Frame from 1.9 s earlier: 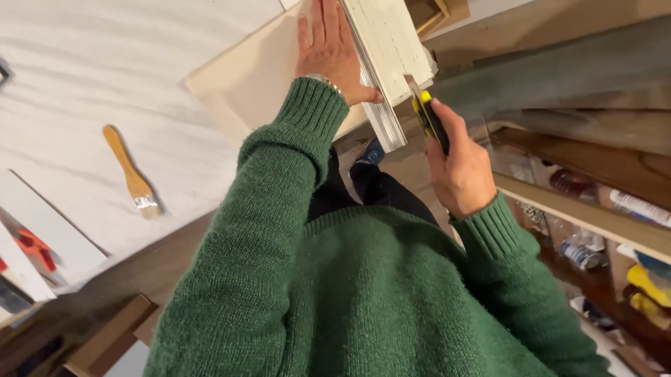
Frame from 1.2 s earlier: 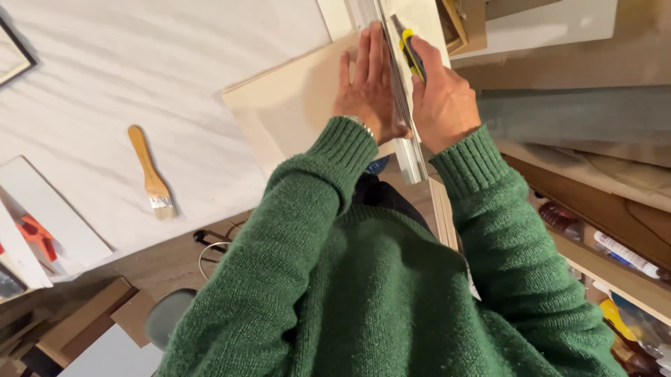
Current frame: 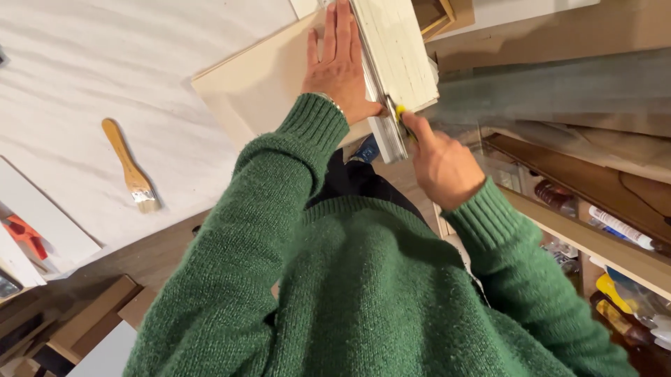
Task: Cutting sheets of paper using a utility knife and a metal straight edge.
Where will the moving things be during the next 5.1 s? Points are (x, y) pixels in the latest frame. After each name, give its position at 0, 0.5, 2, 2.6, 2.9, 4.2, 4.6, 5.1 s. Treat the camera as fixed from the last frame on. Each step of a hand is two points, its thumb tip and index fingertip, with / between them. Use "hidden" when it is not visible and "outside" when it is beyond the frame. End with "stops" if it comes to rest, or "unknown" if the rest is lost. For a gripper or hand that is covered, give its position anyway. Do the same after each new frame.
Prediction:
yellow and black utility knife: (404, 119) (421, 131) (431, 162) (372, 22) (368, 21) (405, 114) (431, 136) (375, 16)
right hand: (412, 146)/(409, 115) (428, 156)/(427, 123) (436, 182)/(435, 154) (382, 49)/(380, 6) (379, 47)/(373, 8) (414, 136)/(410, 105) (440, 168)/(437, 131) (381, 43)/outside

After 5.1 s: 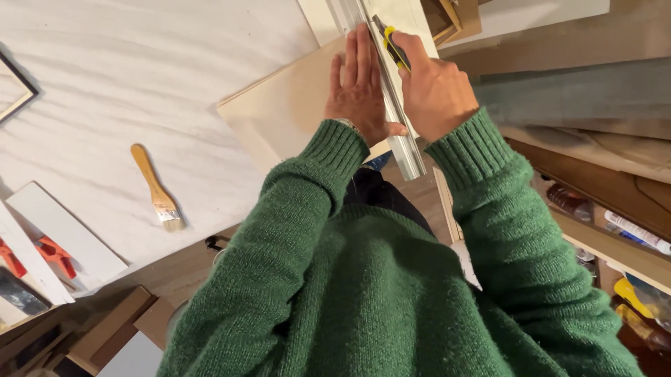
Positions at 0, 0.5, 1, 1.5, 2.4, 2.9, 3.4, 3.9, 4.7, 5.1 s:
yellow and black utility knife: (395, 48) (408, 92) (455, 172) (397, 45) (441, 184) (416, 95) (391, 50) (426, 147) (401, 49) (397, 46)
right hand: (401, 72)/(400, 33) (420, 115)/(412, 87) (461, 194)/(459, 165) (404, 70)/(401, 34) (458, 201)/(445, 174) (420, 118)/(421, 82) (397, 74)/(397, 40) (438, 166)/(433, 141) (406, 75)/(406, 35) (405, 74)/(404, 41)

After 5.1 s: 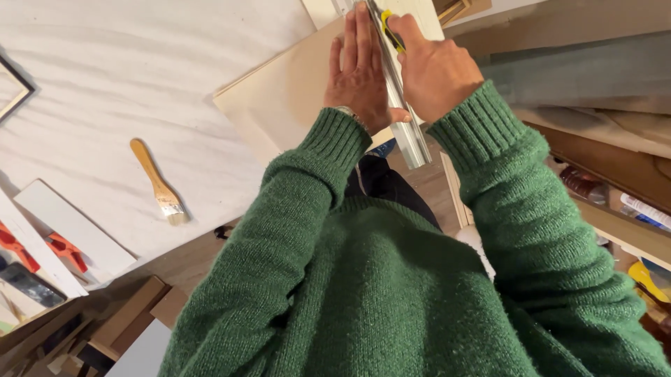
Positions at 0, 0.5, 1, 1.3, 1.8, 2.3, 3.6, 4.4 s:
yellow and black utility knife: (392, 30) (431, 136) (461, 133) (437, 133) (430, 168) (444, 152) (449, 103) (446, 101)
metal straight edge: (388, 75) (389, 78) (386, 79) (384, 77) (366, 84) (217, 56) (149, 94) (149, 94)
stack of cream paper sheets: (307, 95) (307, 95) (307, 95) (307, 95) (307, 95) (307, 95) (343, 96) (339, 96)
left hand: (408, 118)/(368, 19) (407, 118)/(360, 22) (407, 119)/(358, 26) (405, 116)/(358, 22) (386, 80)/(312, 34) (220, 89)/(202, 60) (265, 160)/(259, 153) (262, 158)/(258, 152)
right hand: (402, 59)/(400, 24) (441, 158)/(436, 129) (456, 154)/(478, 126) (416, 159)/(432, 151) (407, 191)/(423, 179) (412, 180)/(425, 168) (431, 122)/(443, 115) (432, 123)/(442, 115)

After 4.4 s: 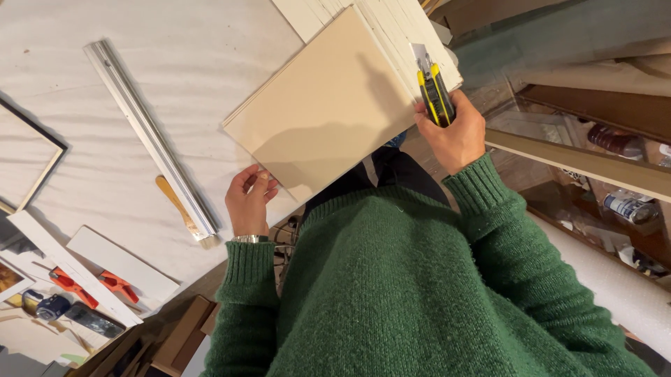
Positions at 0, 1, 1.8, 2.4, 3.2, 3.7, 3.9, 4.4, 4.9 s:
yellow and black utility knife: (433, 90) (455, 94) (468, 93) (477, 69) (502, 54) (516, 33) (483, 7) outside outside
stack of cream paper sheets: (322, 105) (327, 104) (340, 105) (340, 93) (365, 70) (368, 73) (369, 69) (371, 66) (373, 62)
left hand: (263, 174)/(260, 168) (308, 153)/(288, 130) (250, 161)/(233, 154) (255, 163)/(239, 156) (402, 88)/(378, 51) (418, 57)/(399, 20) (418, 57)/(401, 19) (421, 53)/(404, 16) (424, 51)/(404, 14)
right hand: (421, 114)/(431, 104) (432, 117)/(450, 117) (442, 118)/(448, 109) (443, 101)/(454, 92) (467, 81)/(480, 76) (485, 59)/(494, 56) (455, 26)/(466, 15) (441, 19)/(449, 10) outside

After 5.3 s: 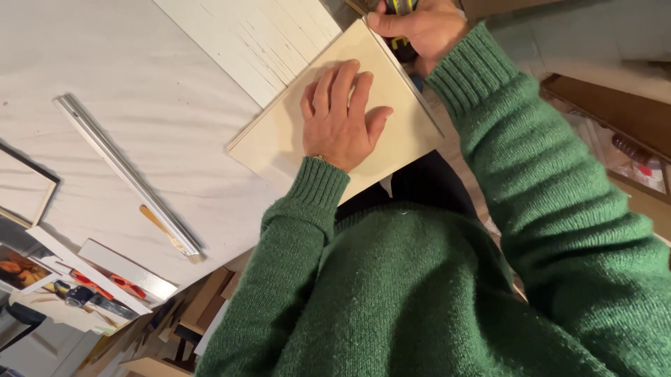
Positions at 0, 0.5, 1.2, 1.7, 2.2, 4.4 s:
yellow and black utility knife: (399, 10) (448, 59) (472, 49) (417, 37) (473, 30) (402, 37)
left hand: (387, 107)/(365, 72) (386, 108)/(363, 76) (383, 112)/(362, 79) (386, 110)/(365, 75) (384, 111)/(367, 77) (369, 41)/(362, 14)
right hand: (370, 14)/(382, 9) (424, 100)/(433, 90) (463, 73)/(460, 75) (423, 53)/(420, 20) (468, 22)/(467, 7) (412, 41)/(418, 42)

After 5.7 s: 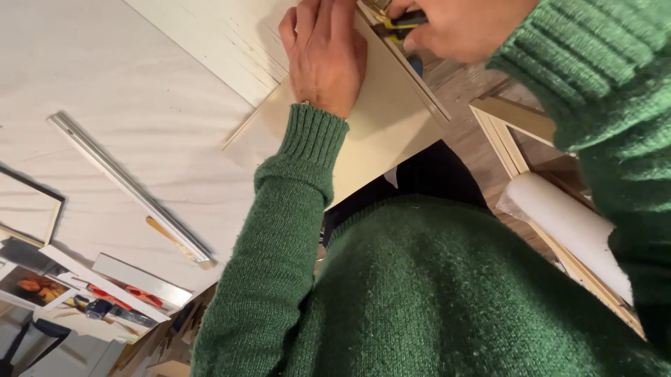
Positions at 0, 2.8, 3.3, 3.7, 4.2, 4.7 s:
yellow and black utility knife: (402, 24) hidden (526, 142) (480, 100) (458, 91) (458, 70)
stack of cream paper sheets: (338, 111) (334, 115) (332, 116) (328, 105) (320, 118) (324, 125)
left hand: (347, 28)/outside (368, 4)/outside (364, 3)/outside unknown
right hand: (401, 43)/(397, 14) (639, 171)/(651, 168) (537, 155)/(561, 157) (439, 121)/(452, 110) (420, 115)/(440, 107) (423, 95)/(441, 85)

